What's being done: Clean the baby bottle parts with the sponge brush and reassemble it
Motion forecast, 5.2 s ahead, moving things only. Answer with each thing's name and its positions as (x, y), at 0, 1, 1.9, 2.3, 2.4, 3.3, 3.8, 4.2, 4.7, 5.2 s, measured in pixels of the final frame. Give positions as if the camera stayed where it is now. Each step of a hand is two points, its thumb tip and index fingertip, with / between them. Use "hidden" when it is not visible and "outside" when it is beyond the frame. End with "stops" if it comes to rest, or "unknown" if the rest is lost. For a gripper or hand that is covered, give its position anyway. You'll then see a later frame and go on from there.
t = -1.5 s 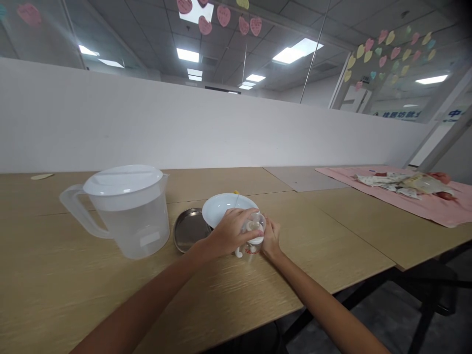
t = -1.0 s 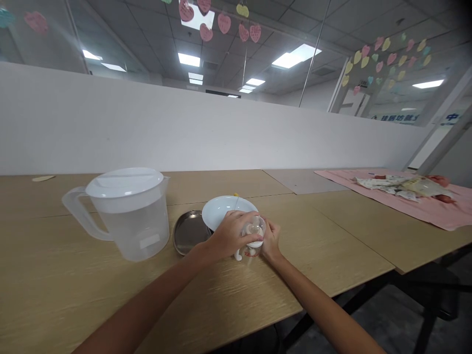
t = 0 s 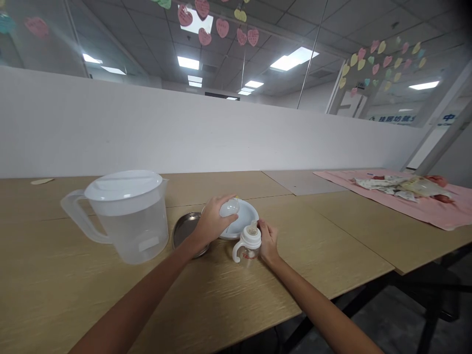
clear dome bottle cap: (229, 209) (231, 222) (229, 217) hidden hidden hidden hidden hidden hidden hidden
white screw collar ring: (251, 236) (251, 236) (251, 236) (252, 237) (252, 238) (251, 239) (251, 237) (247, 224) (233, 199) (230, 205)
silicone nipple with straw: (253, 226) (253, 226) (253, 226) (252, 228) (252, 228) (248, 229) (248, 227) (243, 215) (231, 191) (229, 197)
left hand: (235, 216)/(236, 197) (225, 231)/(239, 213) (231, 242)/(235, 228) (257, 230)/(262, 224) (257, 233)/(263, 222) (258, 232)/(249, 229) (251, 224)/(247, 227) (247, 212)/(243, 213) (226, 190)/(232, 186) (227, 192)/(232, 189)

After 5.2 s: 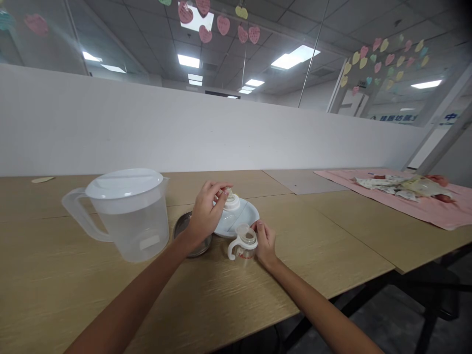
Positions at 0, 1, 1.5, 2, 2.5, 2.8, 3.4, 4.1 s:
white screw collar ring: (232, 204) (250, 210) (256, 210) (266, 216) (268, 223) (268, 225) stops
silicone nipple with straw: (230, 196) (244, 207) (250, 210) (256, 218) (256, 223) (256, 225) (258, 228) (254, 225)
left hand: (228, 191)/(233, 187) (239, 205)/(244, 202) (250, 214)/(251, 209) (261, 224)/(264, 216) (263, 229)/(263, 222) (264, 229)/(260, 226) (260, 226)/(259, 231) (258, 222)/(258, 226)
right hand: (258, 223)/(252, 235) (263, 222)/(257, 214) (257, 219)/(257, 202) (264, 229)/(261, 207) (274, 227)/(260, 217) (274, 227)/(260, 219) (275, 236)/(259, 221) (270, 238)/(255, 217)

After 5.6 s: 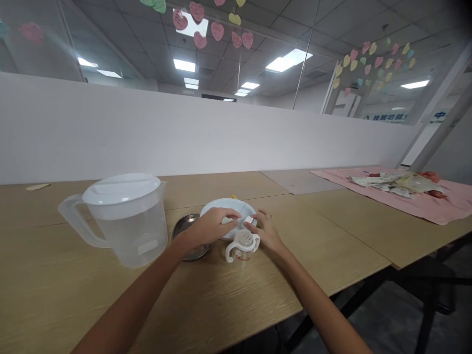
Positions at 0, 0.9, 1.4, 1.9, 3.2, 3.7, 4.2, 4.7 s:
white screw collar ring: (249, 222) (249, 223) (249, 224) (232, 228) stops
silicone nipple with straw: (230, 220) (223, 195) (225, 217) hidden hidden hidden hidden hidden
translucent lidded water pitcher: (130, 220) (130, 220) (130, 220) (130, 220) (130, 221) (140, 209) (147, 200) (171, 205)
left hand: (237, 223)/(242, 220) (230, 195)/(227, 179) (215, 221)/(228, 216) (228, 222)/(233, 223) (168, 226)/(132, 222) unknown
right hand: (246, 223)/(249, 219) (246, 224)/(248, 219) (247, 224)/(247, 221) (247, 223)/(246, 220) (271, 212)/(266, 212) (268, 209)/(263, 211) stops

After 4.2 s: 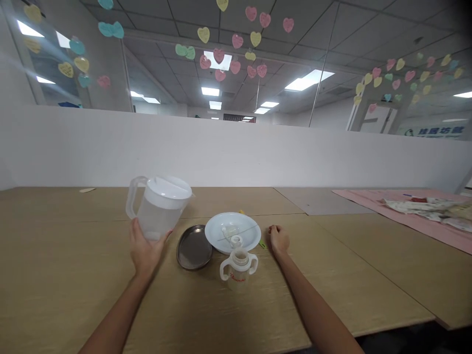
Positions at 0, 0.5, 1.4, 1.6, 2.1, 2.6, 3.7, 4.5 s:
translucent lidded water pitcher: (162, 207) (180, 214) (182, 214) (182, 214) (182, 214) (182, 214) (200, 227) (198, 224)
left hand: (170, 229)/(137, 217) (178, 236)/(160, 216) (178, 237)/(163, 216) (179, 237)/(164, 216) unknown

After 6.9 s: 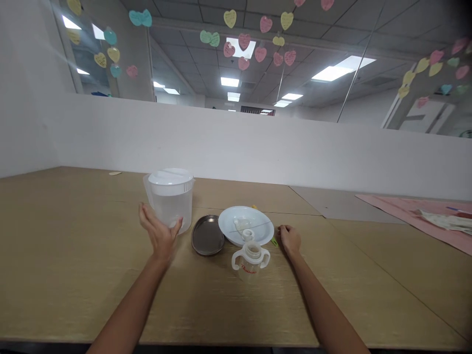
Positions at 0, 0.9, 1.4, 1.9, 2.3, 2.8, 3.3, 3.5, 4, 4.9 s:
silicone nipple with straw: hidden hidden hidden (230, 223) (230, 221) (231, 218) (227, 219) (225, 216) (206, 207) (212, 222)
yellow sponge brush with green handle: (274, 240) (274, 240) (253, 205) (274, 204) (254, 213) (251, 216) (250, 217) (250, 216) (261, 208) (264, 216)
left hand: (183, 219)/(147, 206) (246, 233)/(248, 239) (243, 232)/(247, 228) (233, 222)/(236, 217) (232, 220)/(232, 220) (232, 219)/(231, 218) (229, 218)/(226, 212) (226, 216)/(223, 211) (207, 209)/(206, 209) (210, 222)/(213, 219)
right hand: (283, 227)/(278, 230) (267, 229)/(268, 231) (269, 230)/(269, 231) (287, 216)/(283, 221) (272, 216)/(273, 225) (274, 219)/(276, 231) (274, 221)/(278, 233) (275, 220)/(277, 232) (280, 215)/(279, 220) (286, 214)/(282, 220)

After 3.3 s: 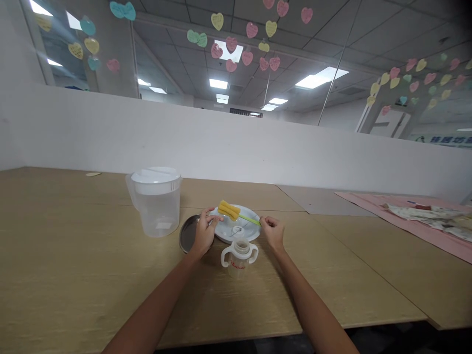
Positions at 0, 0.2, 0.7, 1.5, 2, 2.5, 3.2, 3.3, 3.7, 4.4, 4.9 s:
clear dome bottle cap: (232, 221) (232, 221) (232, 221) (232, 221) (232, 221) (227, 226) (222, 220) (221, 219) (221, 216) (222, 217) (223, 220)
silicone nipple with straw: (216, 216) (214, 213) (194, 205) (201, 221) (202, 220) (198, 228) (192, 239) (192, 239) (192, 239) hidden hidden
yellow sponge brush with green handle: (239, 214) (239, 213) (250, 205) (252, 213) (255, 218) (252, 219) (248, 220) (250, 215) stops
left hand: (218, 216)/(215, 210) (215, 214)/(212, 209) (196, 207)/(194, 207) (199, 221)/(202, 218) (203, 219)/(203, 216) (224, 223)/(223, 226) (228, 225)/(223, 207) (226, 225)/(223, 206) (225, 221)/(221, 204) (217, 220)/(229, 211) (226, 225)/(229, 212)
right hand: (262, 217)/(266, 228) (262, 216)/(265, 228) (267, 211)/(266, 216) (273, 210)/(270, 216) (280, 212)/(272, 220) unknown

